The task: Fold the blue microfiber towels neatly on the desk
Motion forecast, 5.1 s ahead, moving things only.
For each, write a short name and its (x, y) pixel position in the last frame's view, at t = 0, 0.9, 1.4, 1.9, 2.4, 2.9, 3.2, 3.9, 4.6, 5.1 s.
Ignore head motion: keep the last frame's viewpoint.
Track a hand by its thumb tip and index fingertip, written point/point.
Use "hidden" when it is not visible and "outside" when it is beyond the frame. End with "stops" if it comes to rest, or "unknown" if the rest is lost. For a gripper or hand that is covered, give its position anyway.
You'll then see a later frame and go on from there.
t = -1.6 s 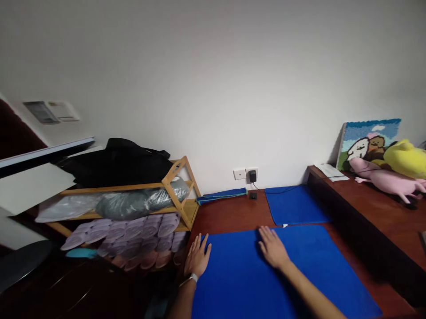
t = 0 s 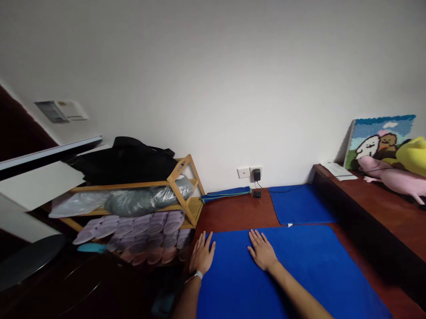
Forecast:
left hand: (213, 242)/(211, 231) (213, 241)/(211, 231) (213, 242)/(211, 231) (213, 242)/(211, 231) (213, 241)/(210, 231) (213, 241)/(210, 231) (213, 241)/(210, 230) (204, 243)/(203, 234) (208, 284)/(209, 265) (208, 282)/(207, 264)
right hand: (247, 246)/(248, 233) (322, 234)/(322, 224) (250, 244)/(250, 229) (312, 240)/(314, 228) (314, 235)/(316, 224) (264, 246)/(265, 232) (316, 242)/(318, 229) (306, 262)/(309, 243) (276, 279)/(280, 259) (357, 275)/(359, 258)

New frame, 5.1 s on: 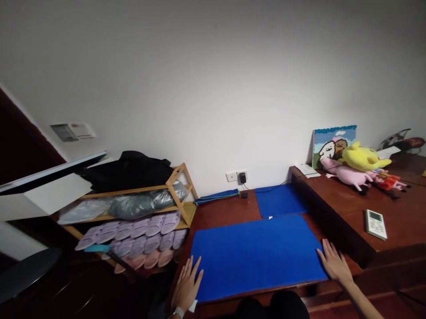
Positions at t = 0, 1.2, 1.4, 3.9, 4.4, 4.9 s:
blue microfiber towel: (256, 253) (256, 253) (256, 253) (256, 253) (254, 250) (246, 256)
right hand: (320, 252)/(324, 240) (302, 247)/(305, 236) (313, 246)/(311, 234) (302, 223)/(299, 218) (294, 214)/(294, 215) (287, 215)/(289, 218)

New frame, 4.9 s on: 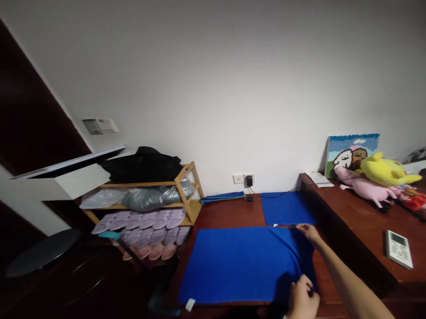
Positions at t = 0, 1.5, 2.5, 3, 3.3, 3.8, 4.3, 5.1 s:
blue microfiber towel: (248, 262) (225, 274) (215, 282) (235, 304) (245, 305) outside (244, 309) (246, 266)
right hand: (294, 225)/(296, 228) (199, 234)/(198, 234) (253, 221)/(254, 216) (286, 235)/(283, 227) (298, 244)/(296, 236) (306, 252)/(304, 245) (301, 240)/(302, 235) (255, 276)/(260, 263)

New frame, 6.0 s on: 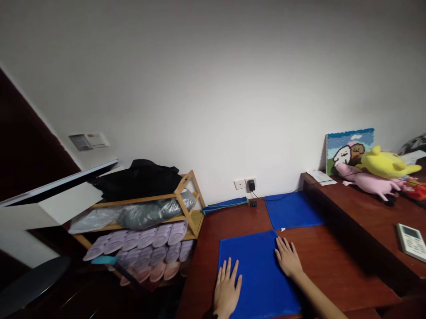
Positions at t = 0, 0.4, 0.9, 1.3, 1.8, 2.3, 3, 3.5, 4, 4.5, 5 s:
left hand: (239, 275)/(238, 259) (237, 277)/(236, 261) (263, 247)/(261, 236) (233, 248)/(229, 238) (259, 248)/(258, 235) (238, 246)/(234, 237) (247, 243)/(245, 233) (265, 250)/(263, 239) (230, 268)/(224, 255) (277, 274)/(273, 257) (235, 292)/(227, 274)
right hand: (274, 250)/(275, 238) (270, 243)/(272, 233) (271, 245)/(273, 234) (271, 244)/(273, 233) (272, 243)/(274, 233) (271, 243)/(274, 233) (270, 243)/(272, 233) (271, 243)/(273, 232) (275, 263)/(277, 249) (278, 271)/(277, 255) (278, 272)/(279, 256)

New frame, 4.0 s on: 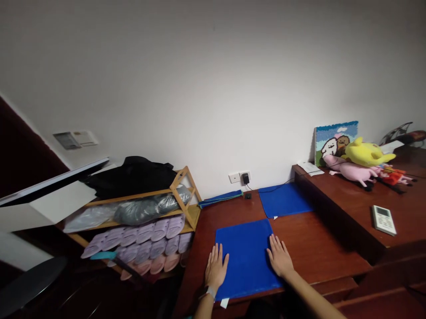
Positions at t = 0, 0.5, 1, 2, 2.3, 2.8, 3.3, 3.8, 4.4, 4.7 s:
left hand: (227, 254)/(221, 244) (269, 256)/(266, 242) (231, 274)/(224, 260) (265, 269)/(261, 253) (266, 274)/(261, 257) (226, 282)/(221, 266) (225, 282)/(221, 266) (271, 256)/(267, 243) (226, 261)/(219, 250) (226, 261)/(219, 250)
right hand: (268, 247)/(270, 235) (270, 253)/(270, 240) (270, 254)/(271, 241) (274, 270)/(274, 254) (275, 272)/(274, 256) (275, 270)/(276, 254) (271, 257)/(272, 244) (272, 258)/(271, 244) (272, 258)/(272, 244) (269, 253)/(270, 241)

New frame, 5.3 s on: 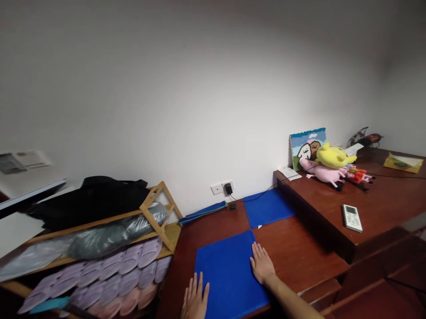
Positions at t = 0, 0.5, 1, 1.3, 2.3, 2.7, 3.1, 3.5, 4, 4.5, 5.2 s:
left hand: (205, 287)/(200, 273) (253, 259)/(249, 246) (211, 269)/(204, 259) (212, 270)/(203, 259) (249, 245)/(246, 234) (214, 253)/(208, 246) (214, 254)/(208, 245) (213, 254)/(207, 246) (219, 250)/(214, 240) (243, 243)/(240, 233) (212, 254)/(207, 245)
right hand: (251, 257)/(253, 245) (252, 261)/(251, 247) (252, 259)/(253, 247) (249, 250)/(251, 238) (251, 246)/(250, 234) (249, 243)/(251, 233) (248, 243)/(251, 233) (248, 243)/(250, 233) (248, 241)/(250, 231) (247, 239)/(249, 229) (248, 242)/(250, 232)

